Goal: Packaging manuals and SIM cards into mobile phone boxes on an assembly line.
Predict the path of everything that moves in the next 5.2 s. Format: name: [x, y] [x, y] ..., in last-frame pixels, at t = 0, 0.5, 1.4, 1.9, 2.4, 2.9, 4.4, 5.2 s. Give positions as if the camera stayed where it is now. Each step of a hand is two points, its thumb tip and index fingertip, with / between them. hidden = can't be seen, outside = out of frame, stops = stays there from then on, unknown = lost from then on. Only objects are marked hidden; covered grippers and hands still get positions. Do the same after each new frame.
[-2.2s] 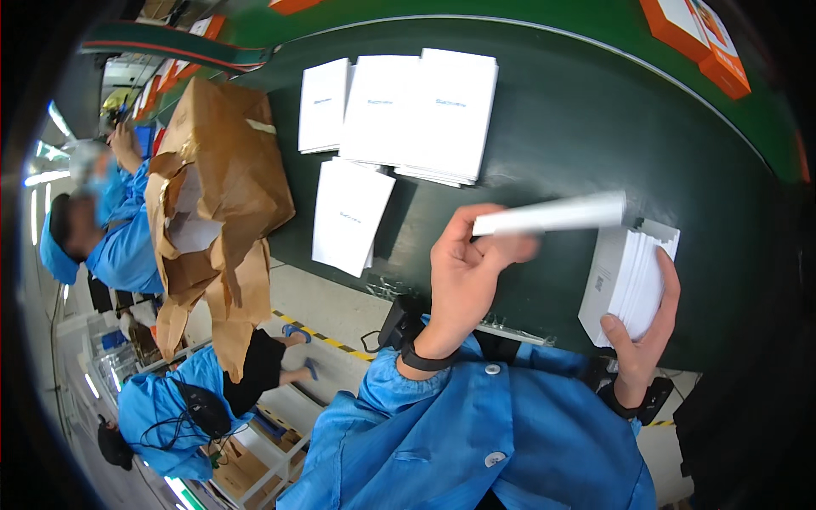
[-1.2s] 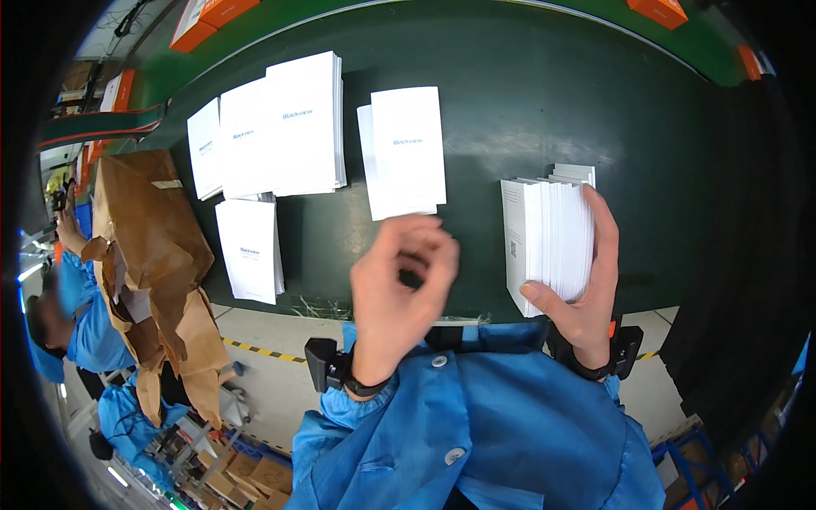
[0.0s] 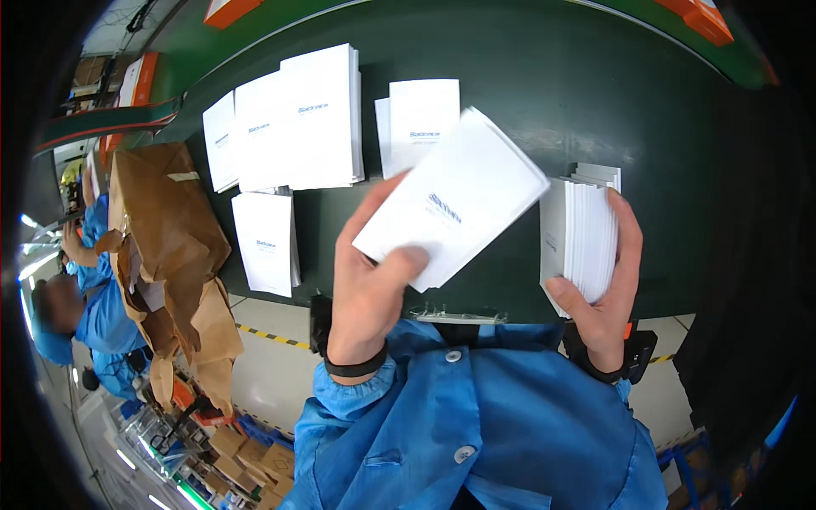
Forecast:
small bunch of white manuals: [451, 200] [426, 148] [434, 147] [434, 147] hidden hidden hidden hidden
small bunch of white manuals: hidden hidden [565, 249] [527, 246] [477, 148] [419, 137] [369, 106] [369, 106]
thick stack of white manuals: [580, 240] [575, 242] [593, 241] [585, 234] [584, 240] [586, 236] hidden [647, 193]
white manual booklet: hidden hidden hidden hidden hidden hidden [272, 274] [423, 210]
white card sleeve with SIM pin: hidden hidden hidden hidden hidden hidden outside [347, 152]
left hand: [414, 234]/[409, 171] [440, 189]/[394, 158] [566, 216]/[552, 179] [478, 240]/[461, 144] [435, 231]/[441, 179] [421, 207]/[446, 188] [249, 307]/[247, 274] [387, 253]/[370, 235]
right hand: [549, 281]/[607, 194] [550, 280]/[606, 192] [560, 271]/[605, 191] [572, 264]/[612, 191] [576, 268]/[611, 193] [572, 262]/[617, 193] outside [458, 232]/[445, 200]

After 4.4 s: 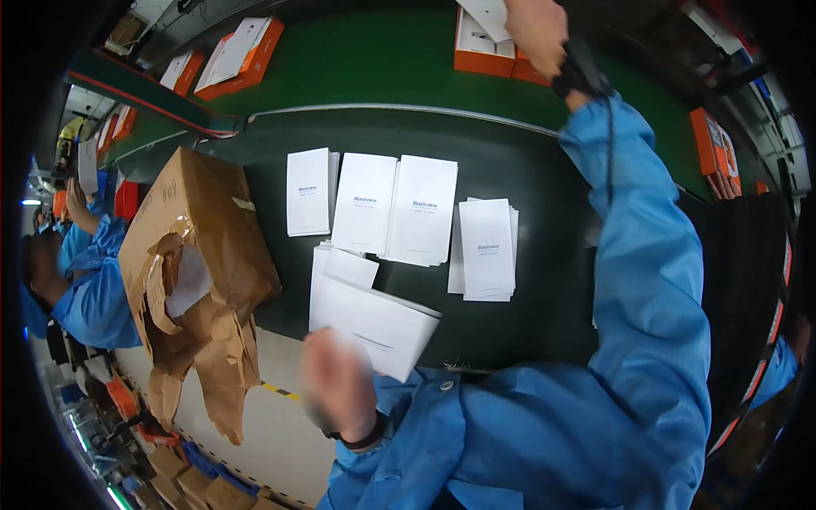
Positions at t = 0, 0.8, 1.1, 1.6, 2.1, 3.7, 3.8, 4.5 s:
white manual booklet: [376, 328] [495, 298] [497, 303] [496, 281] [521, 265] hidden hidden hidden
white card sleeve with SIM pin: [486, 15] [449, 261] [402, 241] [436, 254] [456, 280] [456, 293] [457, 293] [493, 266]
left hand: [353, 351]/[347, 325] [461, 321]/[449, 308] [430, 303]/[402, 288] [440, 304]/[369, 273] [438, 340]/[377, 256] [455, 306]/[420, 277] [454, 306]/[420, 277] [455, 287]/[441, 267]
right hand: [511, 13]/[512, 2] [518, 313]/[514, 295] [530, 325]/[522, 267] [506, 304]/[504, 255] [538, 287]/[526, 246] [455, 319]/[486, 249] [454, 319]/[485, 249] [532, 294]/[540, 265]

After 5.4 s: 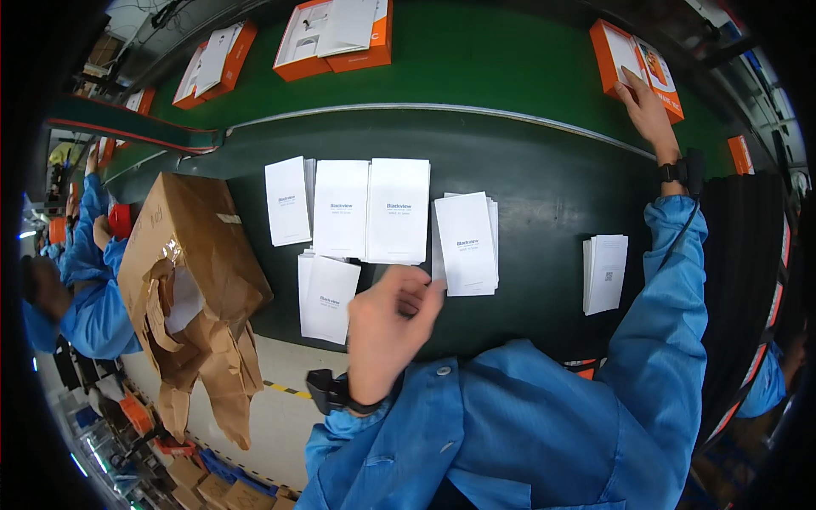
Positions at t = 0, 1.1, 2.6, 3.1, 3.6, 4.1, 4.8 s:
white card sleeve with SIM pin: [624, 57] [711, 169] stops
white manual booklet: [398, 210] [426, 328] [462, 224] [421, 260] hidden hidden hidden
white card sleeve with SIM pin: [348, 25] [416, 16] [413, 208] [434, 204] [363, 244] [401, 251] [547, 105]
left hand: [439, 284]/[423, 281] [399, 354]/[392, 339] [386, 341]/[372, 267] [391, 348]/[369, 269] [390, 246]/[339, 234] [400, 269]/[368, 235] [408, 262]/[395, 253]
right hand: [618, 83]/[624, 70] outside [477, 250]/[478, 197] [446, 275]/[450, 232] [426, 298]/[436, 187] [404, 283]/[433, 199] [598, 142]/[605, 127]

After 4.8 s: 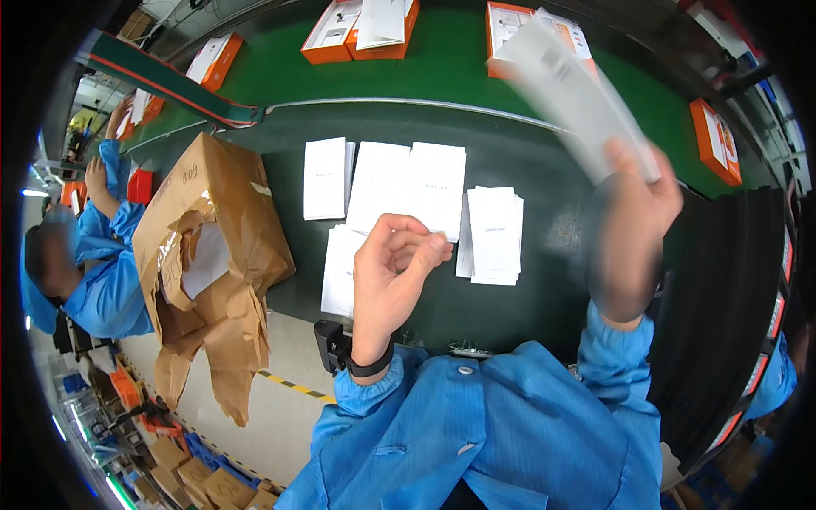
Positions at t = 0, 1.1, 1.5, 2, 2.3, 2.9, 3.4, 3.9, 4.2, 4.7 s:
white card sleeve with SIM pin: [574, 99] [543, 30] [556, 36] [577, 40] [590, 42] [616, 41] [628, 48] [628, 76] [691, 116] [691, 116]
open orange phone box with lid: [529, 42] [570, 51] [580, 55] [603, 59] [618, 62] [642, 69] [654, 74] [640, 80] [695, 125] [695, 125]
white manual booklet: [436, 189] [436, 189] [436, 189] [436, 189] [436, 189] [436, 189] [436, 189] [436, 189] [436, 189] [461, 239]
white card sleeve with SIM pin: [381, 22] [381, 22] [381, 22] [381, 22] [381, 22] [381, 22] [381, 22] [381, 22] [381, 22] [479, 122]
left hand: [438, 238]/[426, 230] [447, 209]/[408, 189] [449, 209]/[410, 187] [444, 212]/[409, 187] [436, 219]/[400, 192] [428, 222]/[386, 198] [426, 220]/[381, 195] [435, 221]/[394, 197] [450, 228]/[406, 207] [420, 259]/[435, 238]
right hand: [614, 146]/[621, 134] [524, 49]/[543, 53] [538, 46]/[554, 39] [562, 50]/[577, 38] [581, 59]/[601, 50] [591, 64]/[608, 48] [600, 64]/[614, 58] [636, 56]/[639, 53] [546, 14]/[566, 1] [539, 183]/[514, 137]

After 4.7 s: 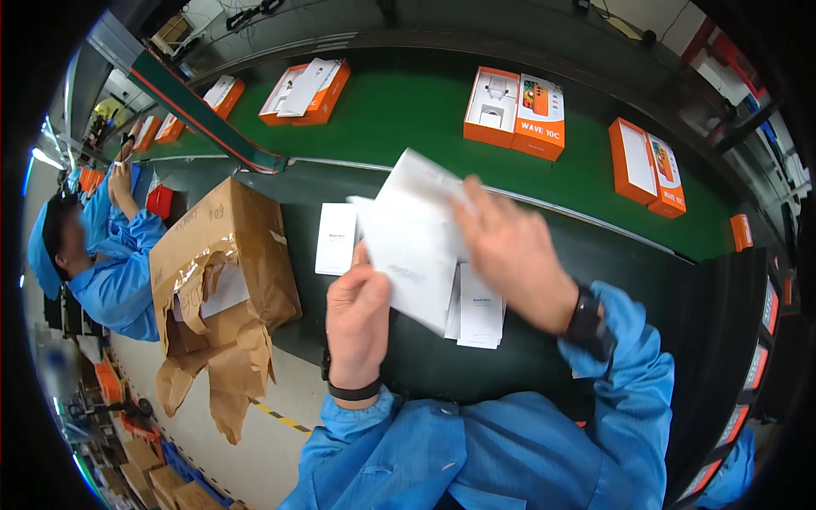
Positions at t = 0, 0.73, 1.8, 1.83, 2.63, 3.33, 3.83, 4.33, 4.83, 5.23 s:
white manual booklet: [405, 268] [526, 259] hidden hidden hidden hidden hidden hidden hidden hidden
white card sleeve with SIM pin: [423, 191] [415, 230] [416, 235] [412, 232] [390, 236] [382, 229] [387, 217] [559, 113] [567, 117] [553, 133]
left hand: [379, 280]/[391, 267] [418, 262]/[376, 249] [419, 256]/[381, 228] [415, 255]/[380, 230] [393, 252]/[366, 223] [392, 258]/[377, 235] [394, 245]/[384, 226] [390, 282]/[382, 265] [385, 283]/[377, 271] [406, 257]/[369, 243]
right hand: [478, 234]/[458, 200] [534, 283]/[517, 249] [444, 261]/[460, 202] [437, 261]/[454, 203] [384, 278]/[411, 213] [400, 248]/[418, 204] [451, 250]/[453, 224] [587, 144]/[578, 128] [575, 155]/[576, 146] [458, 96]/[471, 84]

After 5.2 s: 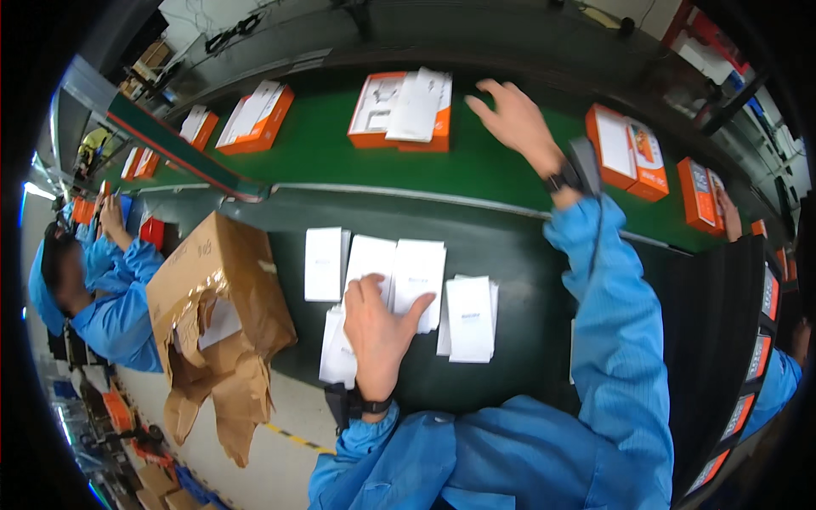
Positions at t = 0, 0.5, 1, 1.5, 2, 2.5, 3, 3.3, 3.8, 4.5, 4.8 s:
white manual booklet: [418, 280] [384, 269] [425, 276] [469, 257] [412, 304] hidden hidden hidden hidden hidden hidden
white card sleeve with SIM pin: [418, 105] [413, 119] [392, 219] [419, 244] [430, 240] [410, 261] [445, 268] [435, 276] [432, 267] [439, 259] [559, 78]
left hand: [425, 297]/[381, 284] [368, 280]/[362, 274] [395, 265]/[382, 255] [418, 291]/[377, 247] [373, 326]/[371, 254] [416, 275]/[358, 238] [414, 285]/[397, 258] [426, 288]/[414, 263] [426, 291]/[406, 270] [421, 290]/[405, 274] [442, 313]/[428, 292]
right hand: [472, 101]/[485, 85] [445, 127]/[441, 114] [459, 267]/[435, 258] [521, 262]/[496, 230] [446, 303]/[445, 287] [448, 297]/[447, 242] [499, 273]/[476, 248] [453, 308]/[465, 257] [437, 303]/[455, 286] [470, 314]/[473, 284] [589, 132]/[582, 102]

